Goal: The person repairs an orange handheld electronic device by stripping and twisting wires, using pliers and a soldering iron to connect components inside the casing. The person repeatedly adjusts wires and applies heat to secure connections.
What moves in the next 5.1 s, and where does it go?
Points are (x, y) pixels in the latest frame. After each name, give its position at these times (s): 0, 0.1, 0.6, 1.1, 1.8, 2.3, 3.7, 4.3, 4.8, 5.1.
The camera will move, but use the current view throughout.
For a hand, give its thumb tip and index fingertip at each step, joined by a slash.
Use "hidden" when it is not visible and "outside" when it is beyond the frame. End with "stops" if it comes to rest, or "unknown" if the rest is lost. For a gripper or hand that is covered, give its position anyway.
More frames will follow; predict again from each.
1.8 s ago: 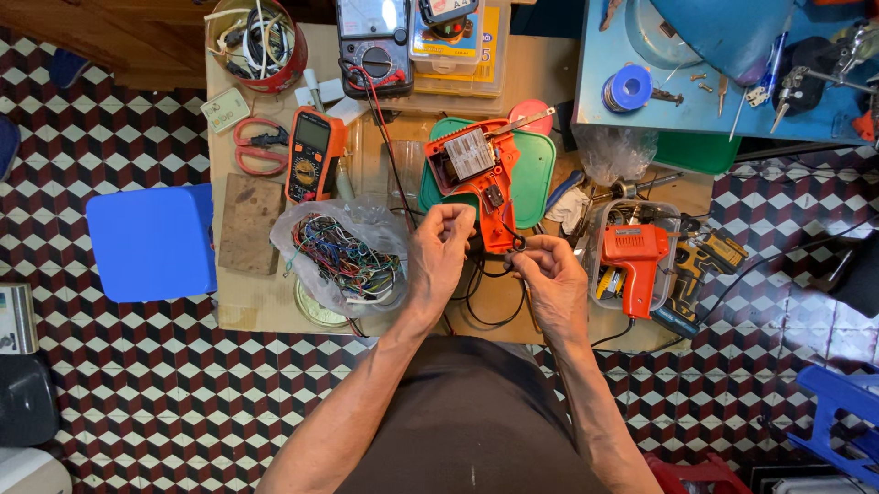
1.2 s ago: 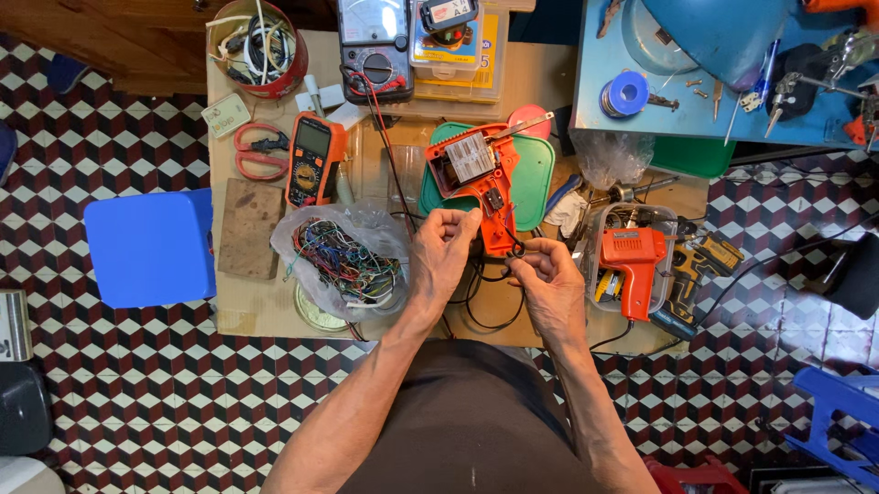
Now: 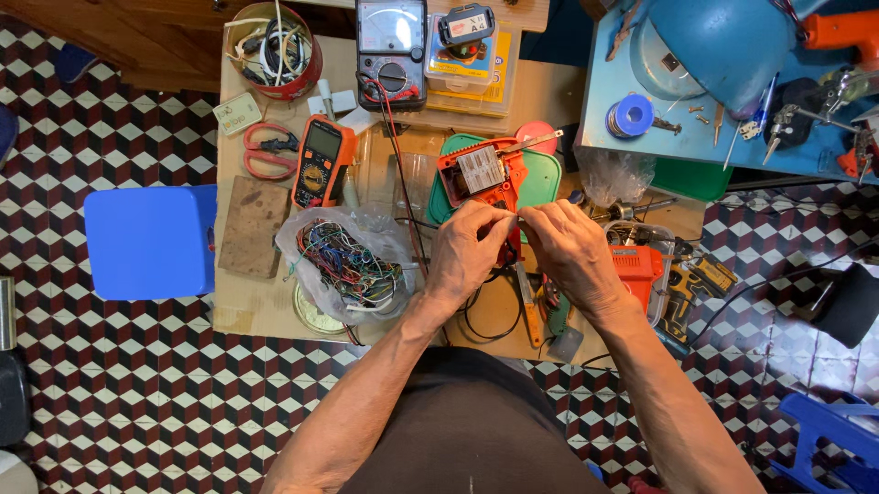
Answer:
opened orange soldering gun: (492, 184) (492, 184) (492, 184) (492, 184) (497, 185) (495, 186) (495, 192) (506, 188) (514, 181) (516, 177)
thin white wire: hidden hidden hidden hidden (435, 234) (468, 220) (518, 203) (527, 187) stops
left hand: (510, 219)/(508, 216) (510, 220)/(508, 217) (509, 221)/(507, 220) (415, 225)/(410, 206) (450, 229)/(443, 229) (469, 225)/(472, 232) (485, 195)/(481, 160) (487, 191)/(490, 158) (493, 191)/(502, 155) (494, 188)/(501, 151)
right hand: (528, 227)/(527, 212) (530, 228)/(525, 214) (550, 204)/(545, 206) (552, 239)/(556, 231) (497, 227)/(509, 210) (495, 226)/(500, 214) (531, 212)/(523, 218) (540, 190)/(535, 193) (540, 180)/(535, 180) (536, 180)/(531, 182)

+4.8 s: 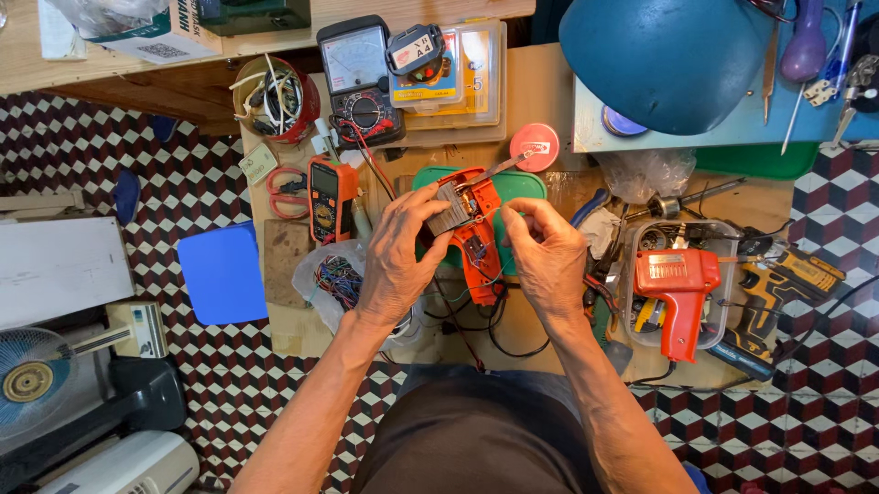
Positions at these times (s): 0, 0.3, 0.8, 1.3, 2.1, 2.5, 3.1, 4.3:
left hand: (448, 237)/(442, 203) (448, 233)/(441, 198) (456, 226)/(437, 195) (464, 223)/(442, 179) stops
right hand: (506, 213)/(505, 211) (504, 212)/(502, 212) (501, 214)/(500, 213) (503, 213)/(502, 213) (506, 212)/(503, 211) (515, 230)/(512, 231) (484, 194)/(484, 184) (483, 194)/(486, 181)

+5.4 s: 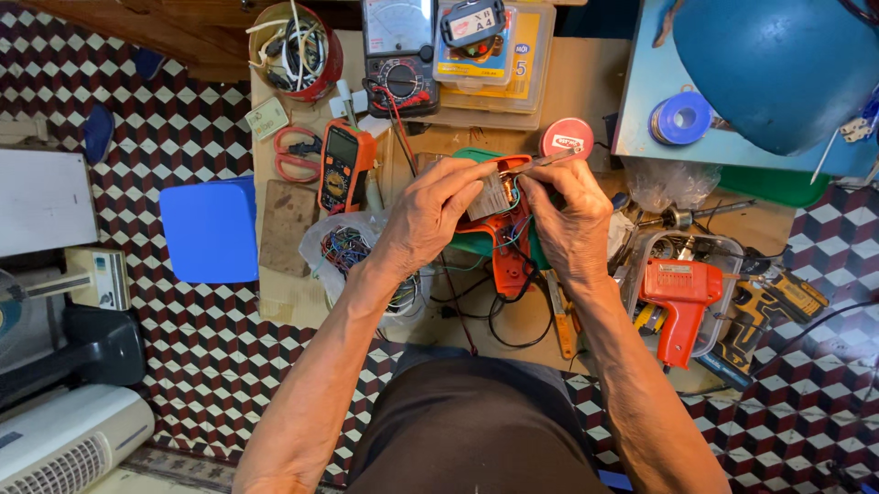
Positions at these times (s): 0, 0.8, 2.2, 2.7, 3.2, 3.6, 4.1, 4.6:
opened orange soldering gun: (503, 220) (504, 213) (512, 188) stops
thin white wire: (519, 222) (513, 220) (513, 212) (527, 215) (535, 213) (534, 222) (532, 222) (540, 223)
red and black needle-nose pliers: (610, 277) (610, 277) (610, 277) (606, 262) (604, 259) (611, 267) (606, 287) (600, 270)
left hand: (478, 188)/(490, 163) (467, 190)/(479, 164) (497, 213)/(494, 209) (511, 216)/(508, 213) (515, 218)/(512, 212) (518, 225)/(513, 219) (514, 225)/(510, 218) (521, 228)/(519, 220)
right hand: (524, 182)/(530, 172) (517, 181)/(522, 169) (660, 306)/(652, 301) (596, 291)/(625, 267) (602, 282)/(618, 262) (605, 280)/(620, 268) (613, 291)/(599, 289) (601, 295)/(617, 273)

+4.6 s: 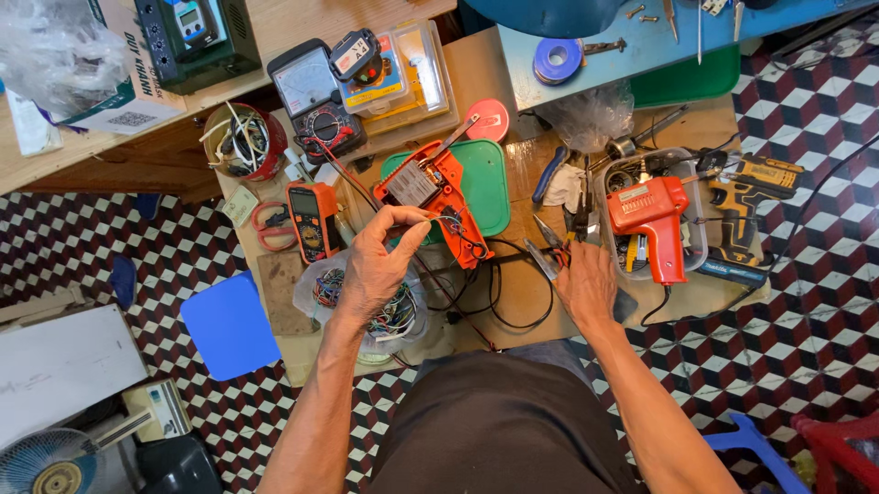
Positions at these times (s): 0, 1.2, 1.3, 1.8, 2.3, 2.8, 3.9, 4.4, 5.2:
thin white wire: (441, 218) (443, 217) (443, 217) (434, 221) (418, 229) (417, 237) (427, 227) (428, 226) (421, 229)
red and black needle-nose pliers: (556, 246) (561, 241) (561, 241) (543, 230) hidden hidden (507, 280) (461, 294) (461, 294)
left hand: (424, 228)/(425, 222) (428, 226)/(424, 222) (427, 226)/(424, 222) (419, 230)/(417, 226) (407, 239)/(400, 233) (401, 247)/(395, 241) (411, 234)/(411, 228) (412, 233)/(411, 227) (405, 237)/(404, 231)
right hand: (567, 269)/(573, 244) (569, 260)/(576, 240) (567, 261)/(575, 241) (551, 234)/(555, 223) (463, 237)/(465, 226) (431, 228)/(435, 228) (556, 288)/(575, 268) (588, 263)/(591, 257) (561, 224)/(586, 219)

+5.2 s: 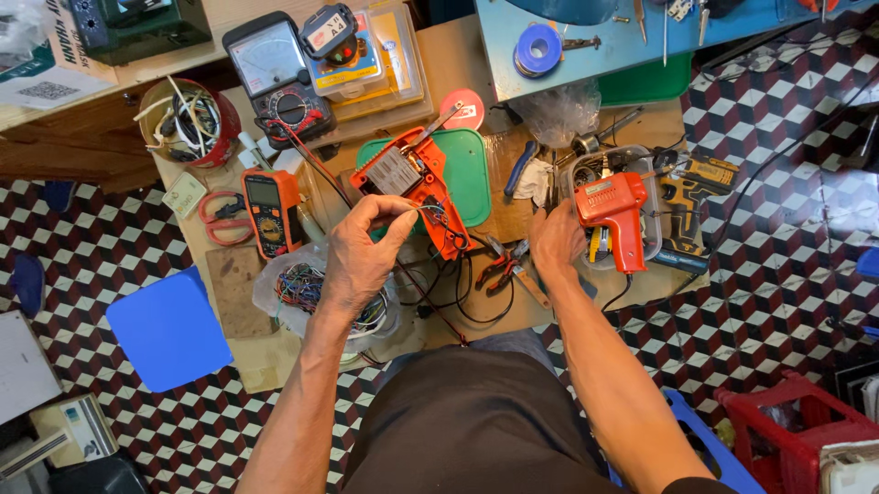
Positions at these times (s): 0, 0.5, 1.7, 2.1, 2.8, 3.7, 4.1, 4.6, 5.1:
thin white wire: (427, 209) (427, 208) (416, 223) (415, 223) (414, 222) (417, 210) (428, 202) stops
yellow-handled cutting pliers: (556, 207) (560, 199) (452, 244) (446, 241) (440, 239) (542, 213) (547, 182) (547, 182) (546, 175)
right hand: (540, 212)/(562, 208) (548, 201)/(561, 190) (435, 262)/(434, 272) (428, 248)/(427, 248) (426, 245)/(434, 244) (548, 235)/(562, 217) (527, 270)/(536, 264) (546, 229)/(552, 219) (530, 196)/(557, 168)

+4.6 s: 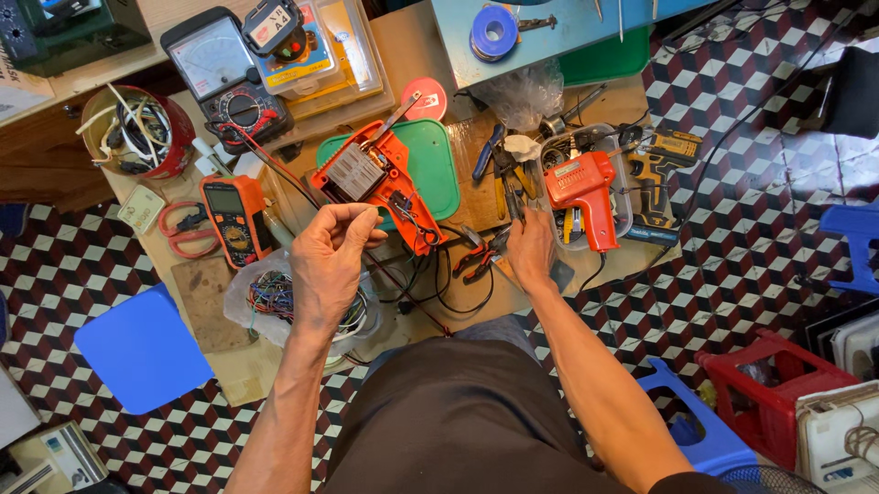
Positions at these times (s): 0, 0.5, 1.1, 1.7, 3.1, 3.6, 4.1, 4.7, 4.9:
thin white wire: (389, 209) (388, 209) (381, 214) (376, 215) stops
yellow-handled cutting pliers: (511, 176) (509, 169) (511, 200) (383, 265) (374, 264) stops
right hand: (517, 221)/(521, 210) (497, 190)/(521, 159) (510, 192)/(515, 166) (416, 280)/(415, 223) (406, 276)/(412, 223) (410, 274)/(411, 222) (412, 267)/(414, 224) stops

